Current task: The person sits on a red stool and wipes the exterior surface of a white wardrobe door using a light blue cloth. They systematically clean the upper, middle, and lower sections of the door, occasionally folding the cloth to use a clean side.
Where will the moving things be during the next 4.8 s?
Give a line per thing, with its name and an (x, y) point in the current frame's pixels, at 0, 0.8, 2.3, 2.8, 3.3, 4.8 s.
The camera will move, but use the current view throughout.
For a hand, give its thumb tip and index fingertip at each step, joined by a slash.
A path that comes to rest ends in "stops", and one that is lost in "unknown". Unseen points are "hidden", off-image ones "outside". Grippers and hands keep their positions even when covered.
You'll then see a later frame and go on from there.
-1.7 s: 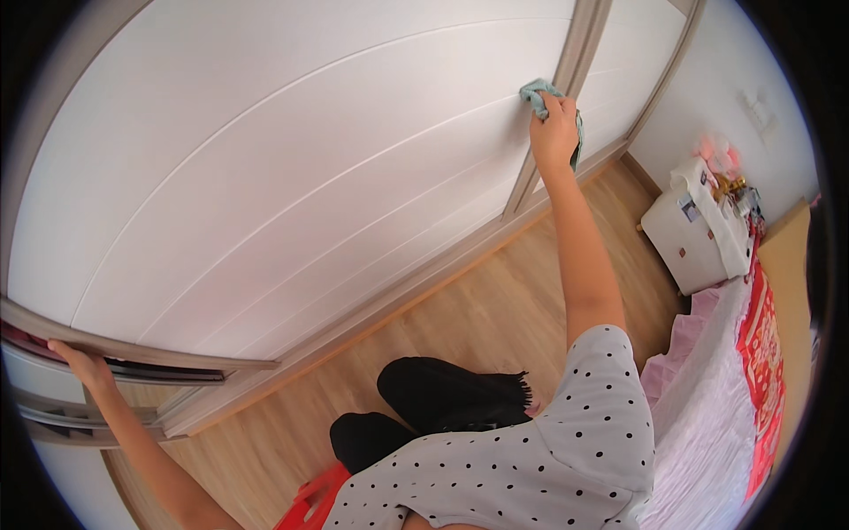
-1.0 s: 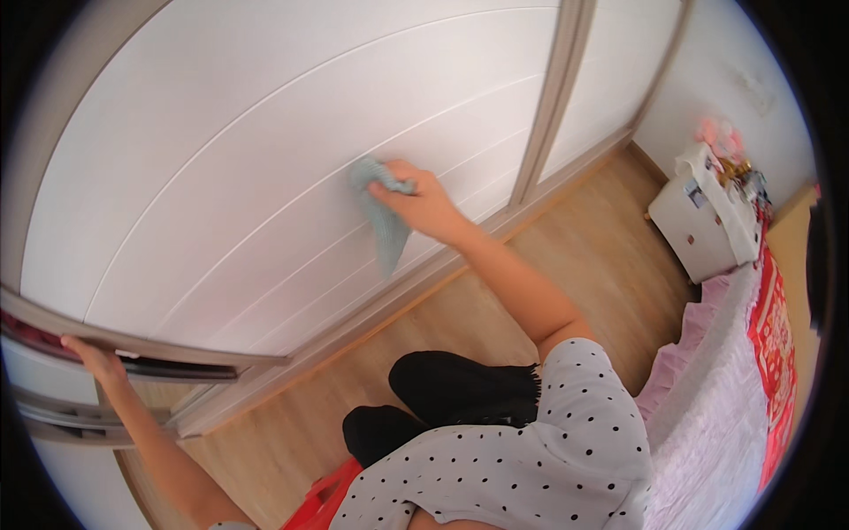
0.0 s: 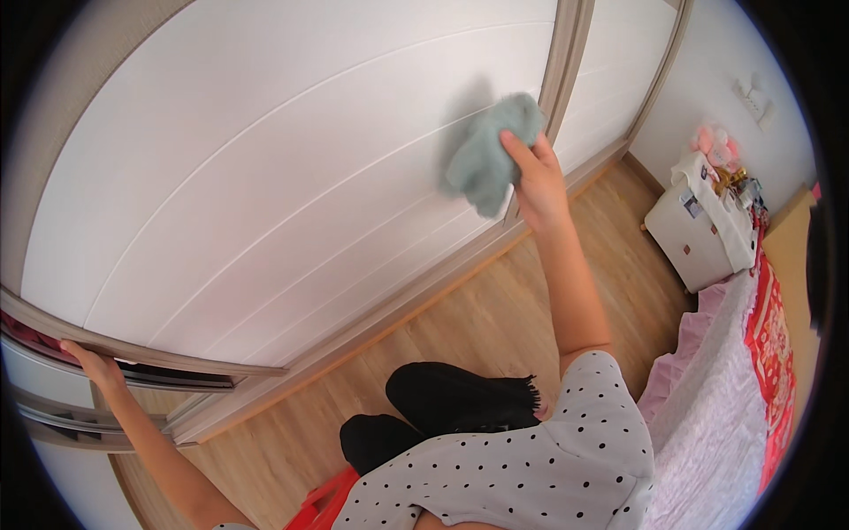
light blue cloth: (494, 152) (531, 58) (377, 159) (420, 120) (388, 83) (245, 342)
right hand: (503, 136)/(498, 123) (523, 57)/(542, 47) (377, 150)/(381, 142) (407, 113)/(416, 106) (372, 77)/(380, 67) (239, 303)/(225, 313)

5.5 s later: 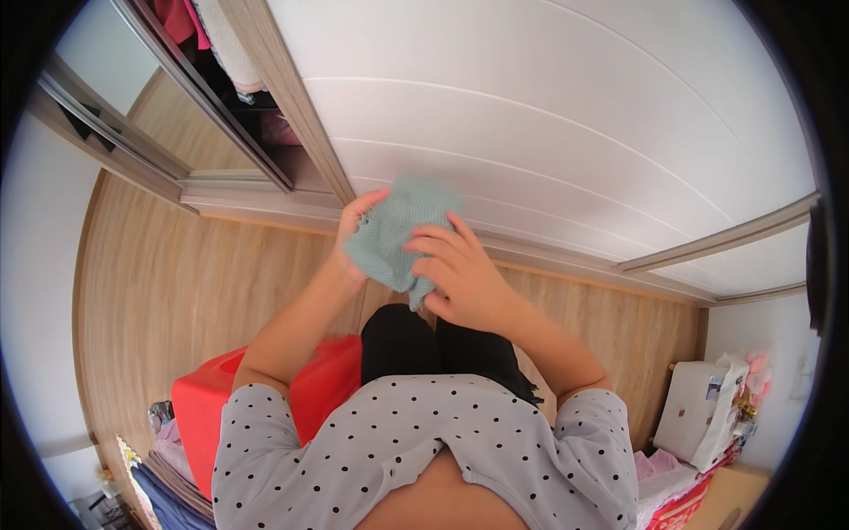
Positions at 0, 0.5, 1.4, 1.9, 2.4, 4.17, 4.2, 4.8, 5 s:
light blue cloth: (402, 236) (435, 231) (465, 228) (724, 211) (755, 164) (369, 75) (360, 47) (404, 113) (366, 11)
left hand: (379, 184)/(420, 193) (401, 197)/(442, 200) (453, 223)/(476, 187) (237, 45)/(231, 30) (201, 21)/(223, 17) (244, 5)/outside (238, 8)/(267, 1) (244, 5)/outside (236, 8)/outside
right hand: (431, 281)/(419, 273) (482, 219)/(480, 204) (478, 233)/(496, 196) (733, 219)/(733, 216) (746, 146)/(745, 157) (343, 79)/(315, 75) (334, 51)/(300, 47) (387, 122)/(365, 121) (358, 37)/(330, 31)

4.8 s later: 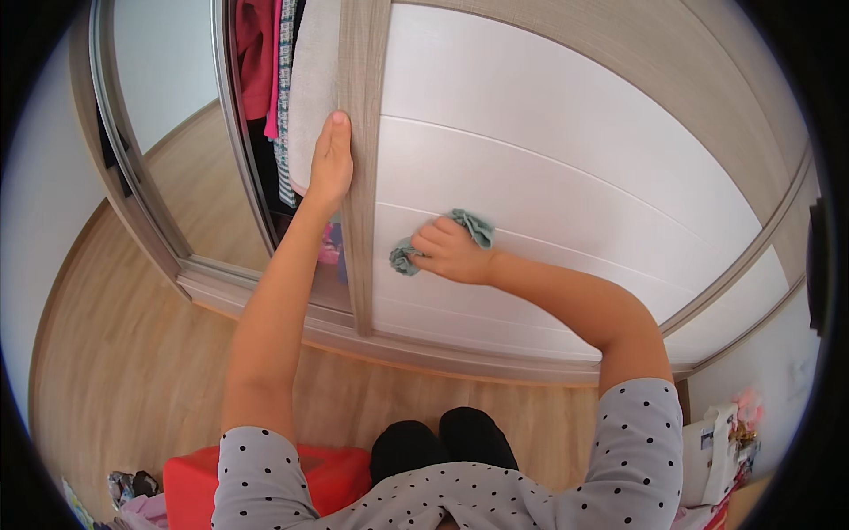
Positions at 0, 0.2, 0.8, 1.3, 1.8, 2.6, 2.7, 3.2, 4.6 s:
light blue cloth: (440, 241) (438, 153) (652, 119) (418, 224) (420, 218) (640, 271) (648, 275) (659, 290) (638, 336)
left hand: (338, 113)/(349, 110) (328, 112)/(336, 109) (331, 117)/(336, 113) (334, 110)/(346, 105) (322, 108)/(335, 109) (284, 97)/(293, 103) (287, 94)/(291, 101) unknown
right hand: (425, 248)/(407, 245) (427, 174)/(408, 163) (635, 105)/(649, 106) (397, 226)/(385, 215) (412, 223)/(403, 215) (638, 284)/(646, 278) (649, 287)/(656, 282) (663, 285)/(663, 288) (651, 320)/(657, 312)

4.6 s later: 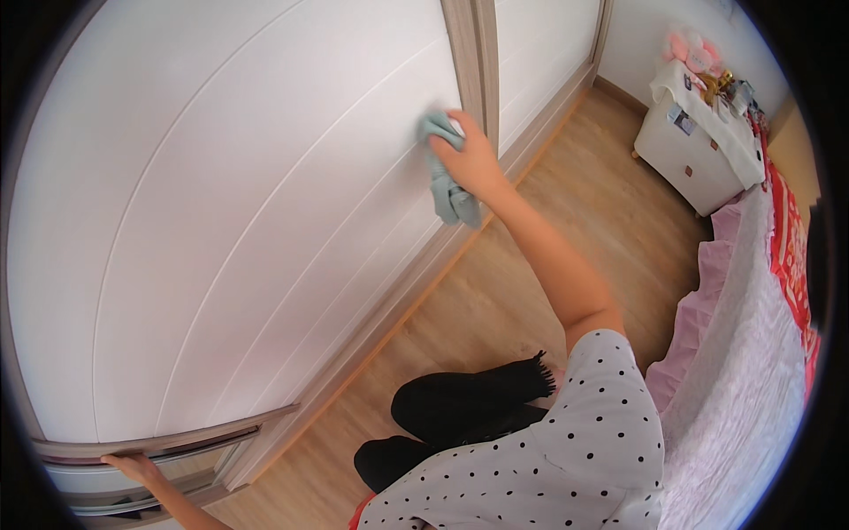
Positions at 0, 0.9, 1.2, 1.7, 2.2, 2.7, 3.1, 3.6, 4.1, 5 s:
light blue cloth: (451, 170) (451, 138) (348, 240) (325, 271) (231, 393) (222, 407) (225, 412) (233, 413) stops
left hand: (102, 455)/(106, 439) (103, 458)/(106, 440) (103, 453)/(105, 435) (102, 448)/(103, 427) (106, 438)/(105, 411) (100, 438)/(103, 406) (104, 438)/(101, 410) stops
right hand: (443, 135)/(445, 112) (449, 142)/(445, 120) (363, 249)/(351, 232) (329, 274)/(318, 263) (243, 397)/(227, 396) (232, 409)/(218, 407) (232, 414)/(215, 411) (238, 411)/(218, 407) (237, 411)/(216, 412) (228, 418)/(218, 413)

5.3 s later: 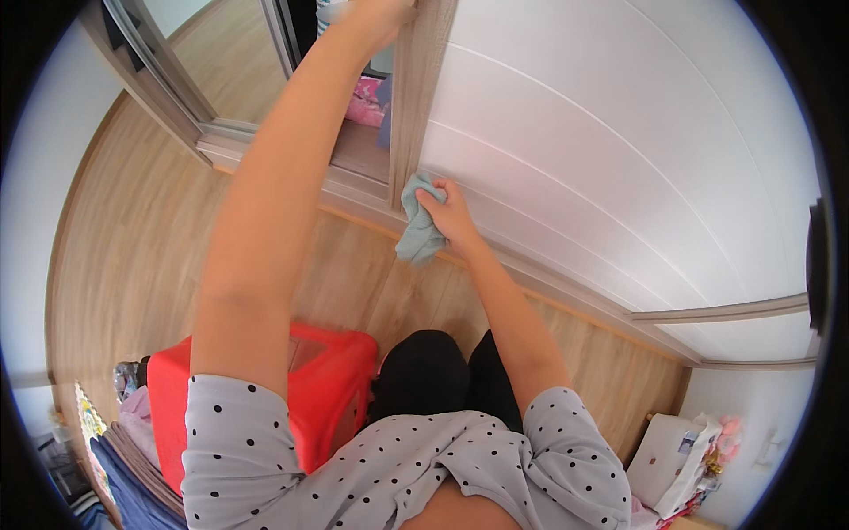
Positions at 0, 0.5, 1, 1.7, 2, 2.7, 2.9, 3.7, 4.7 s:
light blue cloth: (421, 220) (435, 214) (438, 218) (446, 219) (435, 232) (502, 52) (429, 140) (416, 188) (499, 217)
left hand: outside (430, 207)/(418, 190) (431, 216)/(433, 205) (420, 179)/(419, 160) (418, 179)/(413, 171) (394, 6)/(402, 13) outside outside outside
right hand: (423, 188)/(427, 182) (457, 193)/(448, 186) (438, 217)/(444, 202) (456, 218)/(466, 190) (444, 220)/(454, 202) (499, 53)/(514, 24) (431, 139)/(433, 124) (419, 193)/(420, 184) (513, 210)/(517, 212)

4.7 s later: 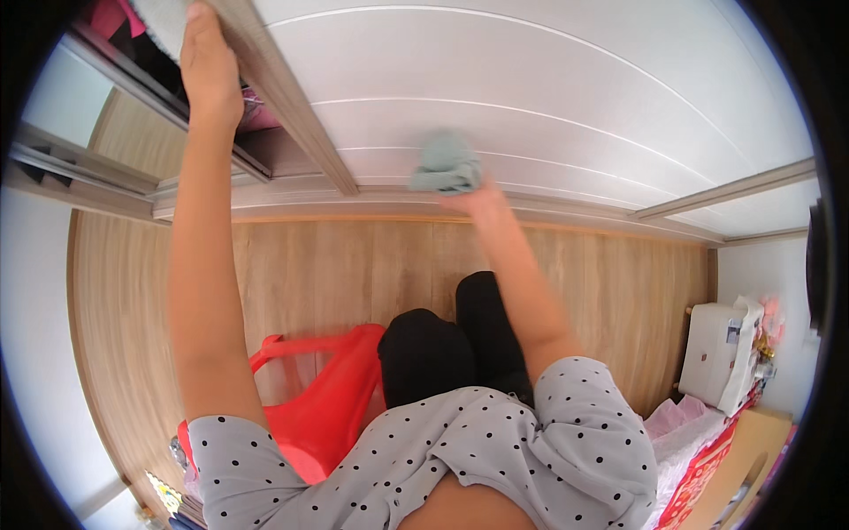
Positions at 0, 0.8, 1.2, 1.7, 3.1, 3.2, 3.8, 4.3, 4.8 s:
light blue cloth: (446, 164) (647, 198) (566, 184) (650, 194) (687, 183) (698, 186) (700, 186) (683, 153) (672, 165)
left hand: (193, 11)/(218, 7) (158, 23)/(172, 39) (152, 21)/(177, 14) (151, 19)/(172, 18) (141, 30)/(162, 27) (138, 33)/(159, 30) (145, 25)/(166, 21) (145, 26)/(164, 22) (158, 19)/(177, 12)
right hand: (459, 151)/(463, 152) (662, 194)/(657, 189) (589, 174)/(583, 177) (663, 195)/(660, 196) (706, 175)/(706, 176) (711, 179)/(710, 180) (710, 176)/(711, 176) (684, 153)/(690, 153) (680, 148)/(685, 149)

